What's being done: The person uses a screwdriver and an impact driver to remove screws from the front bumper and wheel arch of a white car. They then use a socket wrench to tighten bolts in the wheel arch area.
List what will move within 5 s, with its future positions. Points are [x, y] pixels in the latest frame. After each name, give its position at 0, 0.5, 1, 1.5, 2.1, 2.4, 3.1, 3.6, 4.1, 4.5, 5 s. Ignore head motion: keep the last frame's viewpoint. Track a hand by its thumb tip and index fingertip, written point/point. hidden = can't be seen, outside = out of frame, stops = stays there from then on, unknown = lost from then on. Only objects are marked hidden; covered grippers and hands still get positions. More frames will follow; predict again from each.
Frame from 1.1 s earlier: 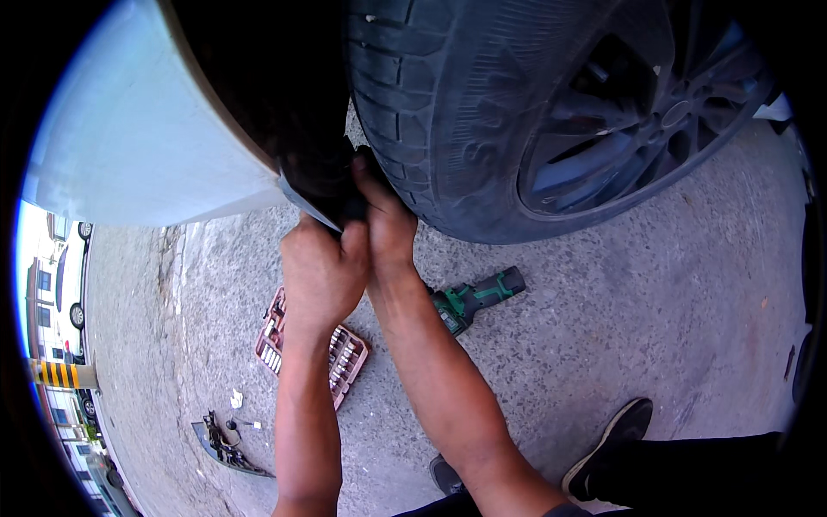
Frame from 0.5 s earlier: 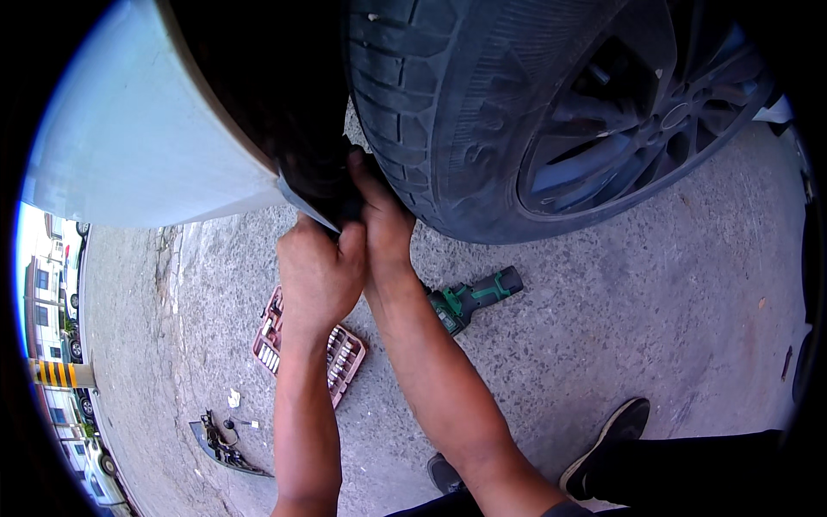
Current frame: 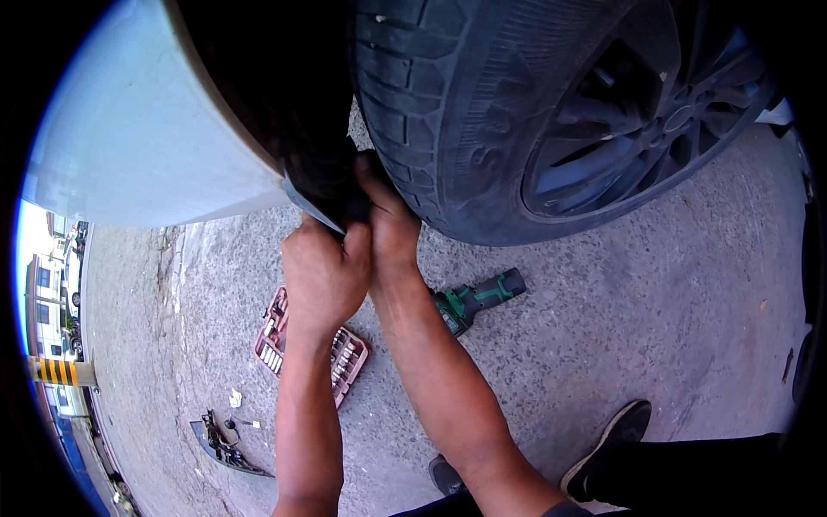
left hand: [351, 223]/[338, 222] [352, 226]/[336, 219] [352, 225]/[338, 224] [351, 224]/[340, 230] [352, 223]/[339, 222] [350, 222]/[340, 226] [353, 221]/[343, 223] [346, 211]/[332, 230] [346, 219]/[332, 234] [348, 214]/[334, 231] [361, 223]/[345, 250]
right hand: [357, 165]/[358, 149] [356, 165]/[359, 149] [354, 164]/[360, 148] [362, 166]/[360, 156] [361, 159]/[362, 144] [363, 167]/[362, 146] [357, 158]/[363, 143] [358, 173]/[351, 158] [358, 173]/[348, 161] [364, 158]/[351, 163] [375, 190]/[361, 182]

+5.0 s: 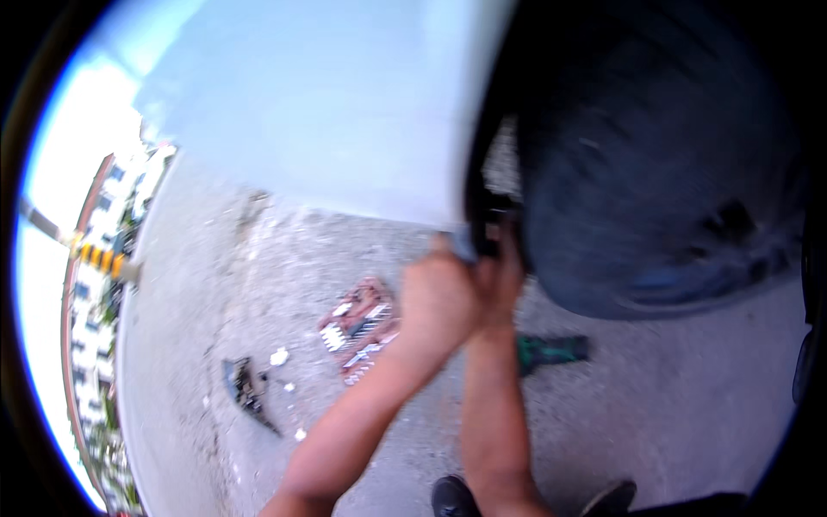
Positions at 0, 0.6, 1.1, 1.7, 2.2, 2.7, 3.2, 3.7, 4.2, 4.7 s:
left hand: [481, 259]/[458, 277] [504, 251]/[474, 257] [507, 249]/[476, 258] [488, 256]/[456, 256] [482, 256]/[451, 251] [478, 258]/[448, 254] [468, 255]/[448, 258] [465, 255]/[448, 253] stops
right hand: [496, 228]/[485, 216] [504, 234]/[499, 219] [513, 224]/[487, 219] [513, 211]/[492, 212] [490, 217]/[482, 198] [493, 222]/[489, 217] [472, 209]/[471, 193] [475, 211]/[475, 194] [479, 211]/[485, 197] [481, 217]/[489, 200]

